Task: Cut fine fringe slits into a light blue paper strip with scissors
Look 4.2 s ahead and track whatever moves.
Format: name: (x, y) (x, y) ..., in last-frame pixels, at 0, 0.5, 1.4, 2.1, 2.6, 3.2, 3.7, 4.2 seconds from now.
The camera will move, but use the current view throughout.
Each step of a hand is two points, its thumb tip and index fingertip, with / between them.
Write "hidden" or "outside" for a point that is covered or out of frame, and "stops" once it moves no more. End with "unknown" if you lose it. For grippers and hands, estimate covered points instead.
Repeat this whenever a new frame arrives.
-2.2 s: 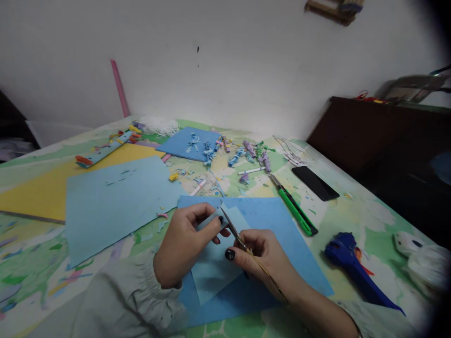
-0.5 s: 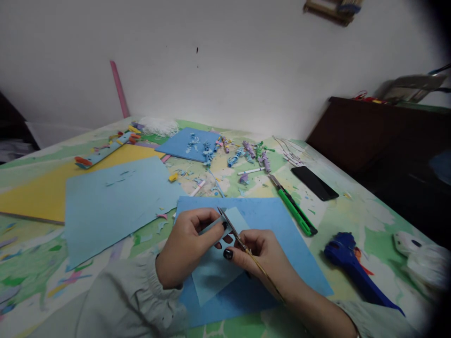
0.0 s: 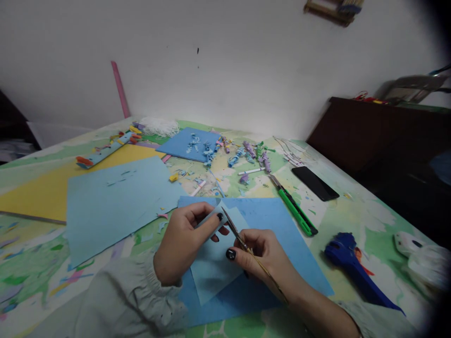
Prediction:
left hand: (226, 214)/(227, 224) (226, 217)/(228, 227) (227, 218)/(227, 228) (228, 221)/(230, 230) (229, 223)/(230, 234) (226, 217)/(227, 228) stops

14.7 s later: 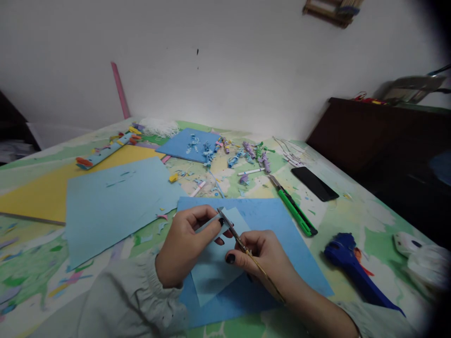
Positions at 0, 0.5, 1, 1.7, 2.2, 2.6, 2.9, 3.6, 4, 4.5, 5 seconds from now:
right hand: (223, 260)/(243, 264) (223, 257)/(247, 263) (224, 257)/(242, 264) (227, 256)/(242, 265) (224, 258)/(242, 264) (223, 259)/(241, 263) (224, 260)/(243, 263) (225, 255)/(243, 262) (232, 251)/(244, 263) (233, 252)/(243, 265) (229, 255)/(243, 264)

